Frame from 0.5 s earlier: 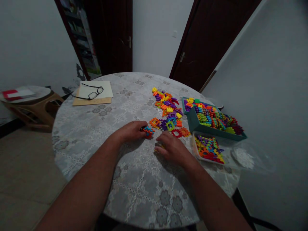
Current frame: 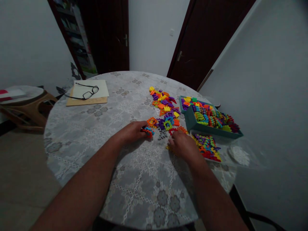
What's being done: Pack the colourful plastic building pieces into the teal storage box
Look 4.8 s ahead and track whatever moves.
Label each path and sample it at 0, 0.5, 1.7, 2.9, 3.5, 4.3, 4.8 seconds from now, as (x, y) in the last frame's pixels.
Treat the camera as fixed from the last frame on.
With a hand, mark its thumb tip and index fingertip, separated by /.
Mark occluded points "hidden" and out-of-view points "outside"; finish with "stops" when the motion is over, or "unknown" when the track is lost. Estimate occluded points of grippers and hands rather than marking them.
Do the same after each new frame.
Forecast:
stack of multicoloured square pieces: (148, 132) (149, 133) (151, 132) (150, 134) (151, 133) (150, 131) (206, 113)
lime green square frame piece: (168, 125) (168, 125) (154, 130) hidden hidden hidden hidden
left hand: (147, 136)/(147, 133) (146, 136)/(150, 131) (146, 137)/(151, 131) (147, 137)/(154, 129) (146, 136)/(154, 129) (150, 136)/(152, 130) (151, 127)/(149, 125)
right hand: (170, 140)/(171, 140) (164, 140)/(164, 140) (159, 135)/(156, 133) (160, 133)/(157, 128) (160, 136)/(154, 131) (151, 137)/(150, 127) (206, 116)/(209, 108)

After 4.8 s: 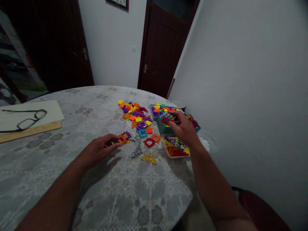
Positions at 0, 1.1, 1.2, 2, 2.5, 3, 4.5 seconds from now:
stack of multicoloured square pieces: (168, 119) (183, 122) hidden hidden hidden hidden hidden
left hand: (122, 145)/(120, 143) (118, 144)/(119, 143) (118, 144)/(118, 143) (115, 143)/(117, 143) (114, 144)/(115, 144) (128, 151)/(130, 147) (125, 153)/(129, 146)
right hand: (169, 122)/(169, 114) (185, 127)/(182, 124) (185, 127)/(182, 124) (149, 146)/(149, 140) (137, 151)/(133, 149) (132, 148)/(130, 150) (137, 146)/(132, 140)

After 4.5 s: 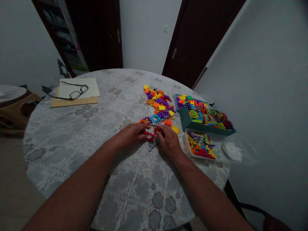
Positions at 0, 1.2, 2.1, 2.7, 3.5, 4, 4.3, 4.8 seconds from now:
stack of red, orange and yellow square pieces: (151, 136) (144, 135) (145, 135) (142, 131) stops
left hand: (147, 136)/(151, 131) (142, 138)/(142, 136) (140, 137)/(145, 135) (139, 138)/(143, 134) (138, 136)/(142, 130) (139, 136)/(142, 131) (138, 135)/(142, 130) (138, 134)/(143, 124)
right hand: (158, 133)/(154, 126) (168, 133)/(167, 129) (150, 133)/(149, 138) (149, 127)/(144, 125) (147, 131)/(143, 129) (150, 129)/(149, 124) (151, 127)/(149, 125) (147, 128)/(144, 130)

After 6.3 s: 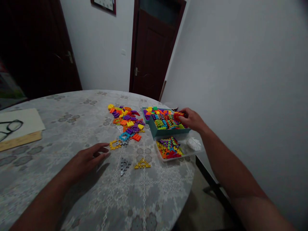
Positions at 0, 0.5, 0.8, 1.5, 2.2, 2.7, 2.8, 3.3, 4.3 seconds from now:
stack of red, orange and yellow square pieces: (179, 116) (184, 123) (185, 123) hidden hidden hidden hidden hidden hidden
yellow triangular piece: (142, 165) (142, 165) (142, 165) (142, 165) (135, 167) (123, 160) (117, 153) (113, 156) (110, 158)
left hand: (109, 153)/(111, 147) (110, 154)/(110, 149) (109, 155)/(110, 149) (109, 157)/(112, 150) (125, 178)/(126, 162) (113, 165)/(120, 157) (109, 160)/(117, 157) (109, 161)/(114, 155) (103, 161)/(108, 158)
right hand: (178, 117)/(179, 114) (183, 123)/(184, 123) (185, 126)/(183, 124) (162, 146)/(156, 141) (140, 168)/(137, 164) (127, 162)/(125, 156) (119, 157)/(117, 150) (111, 160)/(105, 152) (124, 149)/(121, 143)

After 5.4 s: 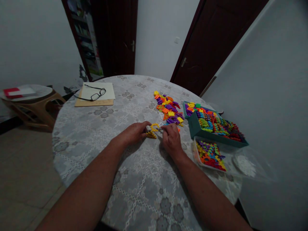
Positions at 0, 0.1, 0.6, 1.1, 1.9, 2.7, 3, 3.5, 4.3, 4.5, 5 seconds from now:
yellow triangular piece: (151, 135) (151, 135) (152, 135) (151, 134) (151, 135) (150, 133) (150, 134) (148, 127) (147, 128) (150, 126) (162, 135)
yellow square frame piece: (155, 127) (155, 127) (155, 127) (155, 127) (156, 129) (164, 125) (177, 125) (158, 135) (157, 131) (155, 133) (155, 134)
left hand: (145, 136)/(152, 128) (146, 136)/(152, 130) (146, 136)/(151, 134) (145, 135)/(150, 129) (145, 136)/(148, 135) (145, 135)/(147, 134) (145, 135)/(147, 135) (143, 130)/(144, 128) (143, 131)/(145, 130) (146, 130)/(147, 129) (157, 137)/(157, 133)
right hand: (165, 132)/(160, 129) (165, 133)/(160, 131) (156, 131)/(154, 128) (158, 134)/(153, 128) (158, 133)/(157, 131) (164, 129)/(164, 125) (174, 127)/(174, 122) (159, 137)/(158, 132) (158, 136)/(157, 133) (159, 136)/(157, 131) (169, 136)/(167, 132)

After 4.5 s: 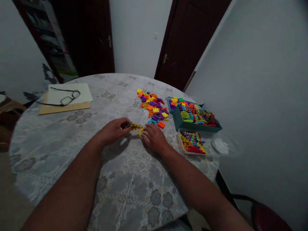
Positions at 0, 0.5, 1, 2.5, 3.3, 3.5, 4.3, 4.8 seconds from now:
yellow triangular piece: (134, 126) (147, 133) (189, 137) hidden hidden hidden hidden hidden
light blue square frame piece: (153, 122) (153, 122) (153, 122) (133, 126) (132, 126) (134, 127) (134, 128) (133, 131)
purple square frame piece: hidden hidden hidden hidden (150, 127) (147, 127) (144, 127) (137, 132)
left hand: (130, 130)/(131, 129) (142, 136)/(142, 132) (137, 131)/(137, 130) (134, 127)/(135, 124) (133, 127)/(135, 122) (133, 128)/(136, 123) (136, 130)/(137, 129) (136, 136)/(137, 134)
right hand: (145, 135)/(143, 130) (153, 133)/(152, 129) (192, 137)/(193, 136) (156, 124)/(156, 117) (150, 128)/(150, 127) (144, 130)/(144, 127) (142, 133)/(141, 120) (138, 137)/(133, 123)

